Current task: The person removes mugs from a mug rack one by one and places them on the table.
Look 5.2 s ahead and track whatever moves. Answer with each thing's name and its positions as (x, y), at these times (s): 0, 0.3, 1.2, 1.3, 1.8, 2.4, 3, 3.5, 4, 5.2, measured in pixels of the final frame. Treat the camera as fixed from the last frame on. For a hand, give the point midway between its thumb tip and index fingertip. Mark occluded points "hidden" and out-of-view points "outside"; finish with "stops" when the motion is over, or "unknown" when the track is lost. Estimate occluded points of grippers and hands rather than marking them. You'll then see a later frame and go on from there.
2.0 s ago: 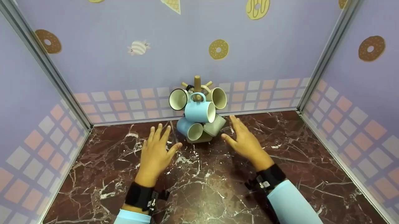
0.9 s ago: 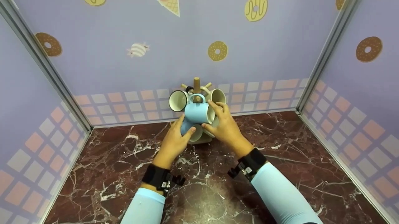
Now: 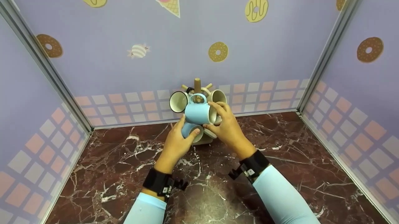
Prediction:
light blue mug: (199, 113) (199, 119) (204, 131) (204, 133) (205, 134) (208, 135) (205, 140) (203, 139) (205, 139) (252, 110)
left hand: (188, 119) (189, 127) (194, 133) (196, 134) (201, 135) (206, 137) (203, 138) (197, 136) (199, 137) (224, 152)
right hand: (204, 112) (204, 119) (208, 126) (207, 127) (206, 127) (218, 117) (219, 126) (217, 131) (221, 133) (264, 111)

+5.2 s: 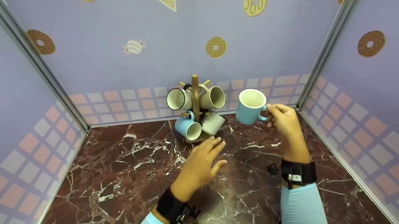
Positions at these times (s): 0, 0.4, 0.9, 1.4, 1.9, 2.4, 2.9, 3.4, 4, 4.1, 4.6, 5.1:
light blue mug: (251, 107) (268, 109) (280, 117) (286, 122) (289, 120) (288, 118) stops
left hand: (223, 149) (223, 151) (228, 158) (236, 166) unknown
right hand: (263, 107) (276, 110) (285, 119) (289, 123) (292, 123) (291, 120) (293, 119) (289, 112) (262, 111) (259, 111) (251, 110) (233, 111)

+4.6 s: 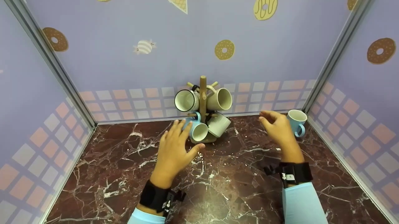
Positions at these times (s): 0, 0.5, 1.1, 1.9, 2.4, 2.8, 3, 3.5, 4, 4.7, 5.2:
left hand: (195, 130) (185, 124) unknown
right hand: (257, 113) (240, 113) (231, 113) (211, 91) (200, 78) (196, 76) (197, 77) (198, 79) stops

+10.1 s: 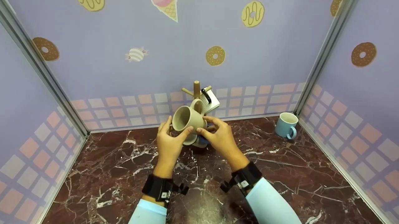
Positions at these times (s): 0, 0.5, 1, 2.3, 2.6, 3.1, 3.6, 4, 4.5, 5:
beige mug: (189, 119) (185, 124) (185, 126) (194, 141) (197, 144) (198, 144) (203, 142) (220, 131) (242, 121) (261, 121)
left hand: (179, 119) (181, 123) (180, 125) (192, 137) (197, 141) (197, 142) (200, 137) (202, 134) (222, 151) unknown
right hand: (197, 121) (194, 128) (195, 131) (212, 127) (211, 135) (213, 141) (219, 136) (235, 126) (255, 119) (271, 123)

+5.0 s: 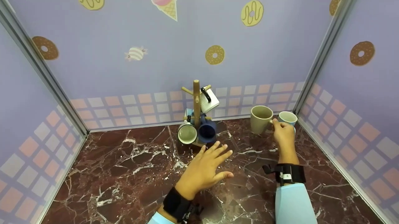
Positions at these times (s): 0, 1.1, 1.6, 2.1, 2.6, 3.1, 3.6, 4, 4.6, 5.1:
beige mug: (261, 119) (267, 126) (266, 126) stops
right hand: (271, 122) (273, 128) (273, 129) (272, 129) (278, 121) (263, 117) (254, 115) (242, 114) (223, 120) (218, 120)

